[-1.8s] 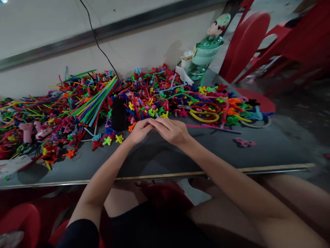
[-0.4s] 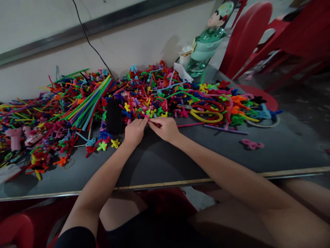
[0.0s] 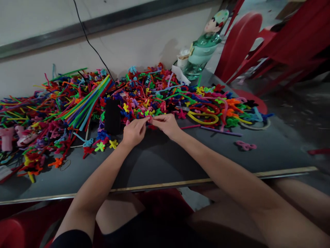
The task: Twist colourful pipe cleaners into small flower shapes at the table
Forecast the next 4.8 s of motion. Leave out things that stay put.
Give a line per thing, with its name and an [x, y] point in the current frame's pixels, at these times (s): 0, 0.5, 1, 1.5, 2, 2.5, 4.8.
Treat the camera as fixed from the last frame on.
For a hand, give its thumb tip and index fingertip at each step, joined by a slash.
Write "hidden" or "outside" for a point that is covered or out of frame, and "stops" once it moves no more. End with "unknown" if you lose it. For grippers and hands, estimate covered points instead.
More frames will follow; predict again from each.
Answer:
pink pipe cleaner: [152, 121] [152, 129] [154, 128] [153, 129] [149, 124] [151, 126] [149, 122]
left hand: [143, 123]/[148, 118] [145, 130]/[151, 128] [145, 125]/[145, 130] [151, 133]/[151, 132] [146, 120]/[147, 128] [150, 126]/[148, 130] [143, 117]/[142, 121]
right hand: [149, 121]/[148, 122] [153, 133]/[152, 134] [149, 128]/[148, 130] [154, 134]/[155, 136] [150, 125]/[148, 127] [150, 129]/[151, 131] unknown

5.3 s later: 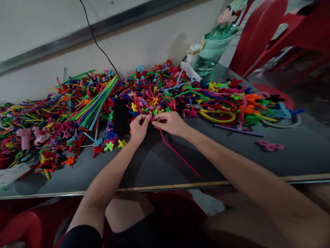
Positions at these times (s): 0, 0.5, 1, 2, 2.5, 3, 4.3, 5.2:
pink pipe cleaner: [163, 136] [154, 118] [160, 118] [158, 125] [162, 134] [155, 123] [153, 123] [157, 122]
left hand: [151, 115]/[151, 118] [152, 116]/[152, 119] [158, 120]/[157, 123] [153, 123]/[158, 120] [158, 131]/[159, 130] [153, 123]/[153, 127] [151, 117]/[151, 126] [128, 115]/[113, 108]
right hand: [152, 120]/[152, 124] [158, 118]/[154, 119] [162, 111]/[162, 112] [158, 125]/[159, 127] [162, 136]/[162, 136] [158, 124]/[157, 127] [156, 121]/[157, 124] [158, 119]/[158, 121]

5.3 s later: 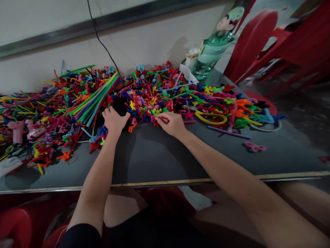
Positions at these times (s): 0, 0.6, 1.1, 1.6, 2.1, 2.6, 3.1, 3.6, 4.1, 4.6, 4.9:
left hand: [127, 113]/[113, 106] [127, 112]/[112, 106] [155, 119]/[155, 114] [152, 117]/[152, 117] [151, 115]/[150, 117] [154, 119]/[153, 120] [151, 116]/[152, 117] [148, 122]/[153, 119] [148, 125]/[153, 124] [151, 127]/[147, 130] [152, 118]/[149, 126]
right hand: [155, 118]/[156, 120] [154, 120]/[154, 122] [158, 116]/[157, 118] [155, 118]/[154, 120] [167, 109]/[163, 107] [158, 118]/[152, 119] [156, 118]/[153, 122] [156, 123]/[156, 126] [157, 127]/[159, 130] [155, 126]/[152, 128] [156, 121]/[152, 121]

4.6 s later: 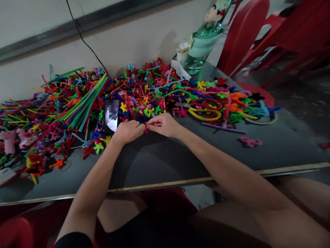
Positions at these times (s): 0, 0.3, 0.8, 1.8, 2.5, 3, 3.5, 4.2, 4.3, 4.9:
pink pipe cleaner: [146, 128] [145, 123] [147, 124] [147, 123] [146, 118] [141, 118] stops
scissors with yellow and red handles: [201, 110] [201, 110] [201, 110] [201, 110] [201, 110] [201, 110] [194, 106] [207, 82] [200, 82] [158, 122]
left hand: [143, 129]/[140, 132] [143, 119]/[141, 128] [145, 124]/[143, 125] [142, 118]/[145, 118] [141, 118]/[142, 118] [137, 116]/[137, 114] [139, 117]/[139, 113] [138, 115]/[139, 114] [139, 115]/[140, 116] [139, 114]/[138, 120]
right hand: [146, 128]/[144, 130] [147, 123]/[145, 122] [148, 124]/[147, 124] [148, 120]/[149, 124] [165, 107]/[163, 107] [209, 114]/[204, 107] [202, 107]/[197, 99] [208, 91]/[219, 83] [190, 91]/[204, 89] [153, 128]/[160, 121]

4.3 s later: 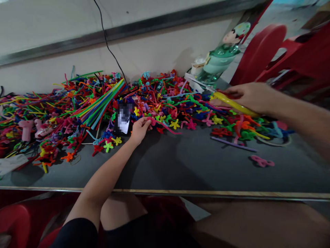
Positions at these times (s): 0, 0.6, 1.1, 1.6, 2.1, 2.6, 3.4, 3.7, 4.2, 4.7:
pink pipe cleaner: [153, 122] [153, 123] [155, 128] [150, 120] [155, 121] [159, 127] [158, 127] [159, 126] [165, 133] [165, 136]
scissors with yellow and red handles: [218, 96] [171, 128] [173, 130] [191, 114] [205, 121] stops
left hand: [152, 120]/[152, 120] [153, 119]/[150, 124] [155, 122]/[154, 124] [150, 118]/[149, 117] [153, 120]/[153, 120] [159, 124]/[159, 128] [159, 124]/[158, 128] [161, 124]/[160, 129] [157, 131]/[163, 130] [159, 135]/[159, 136]
right hand: [206, 103]/[219, 102] [164, 134]/[171, 128] [165, 134]/[173, 130] [190, 118]/[197, 117] [162, 123]/[157, 118] [170, 122]/[165, 119] [162, 128]/[157, 128] [162, 127]/[159, 128] [164, 134]/[168, 136] [163, 137]/[165, 138]

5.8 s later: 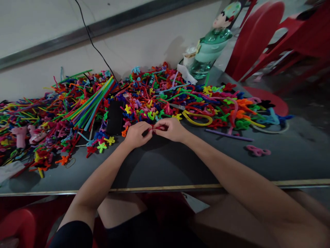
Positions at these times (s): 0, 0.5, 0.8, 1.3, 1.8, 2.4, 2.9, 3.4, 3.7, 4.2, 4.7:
pink pipe cleaner: [153, 128] [154, 125] [154, 125] [150, 122] [152, 126] [153, 126] [150, 123] [154, 130] [152, 131] stops
left hand: [151, 130]/[152, 131] [152, 122]/[152, 125] [151, 122]/[151, 124] [150, 122]/[150, 121] [152, 123]/[153, 123] [153, 126]/[151, 119] [148, 121]/[147, 120] [145, 128]/[151, 125] [148, 129]/[150, 130] [150, 127]/[151, 127] [148, 130]/[146, 136]
right hand: [153, 131]/[154, 131] [154, 125]/[155, 127] [154, 124]/[155, 127] [151, 124]/[149, 125] [164, 112]/[160, 113] [155, 125]/[151, 125] [151, 128]/[148, 124] [152, 128]/[153, 132] [151, 131]/[152, 132] [153, 127]/[153, 128] [152, 131]/[150, 132]

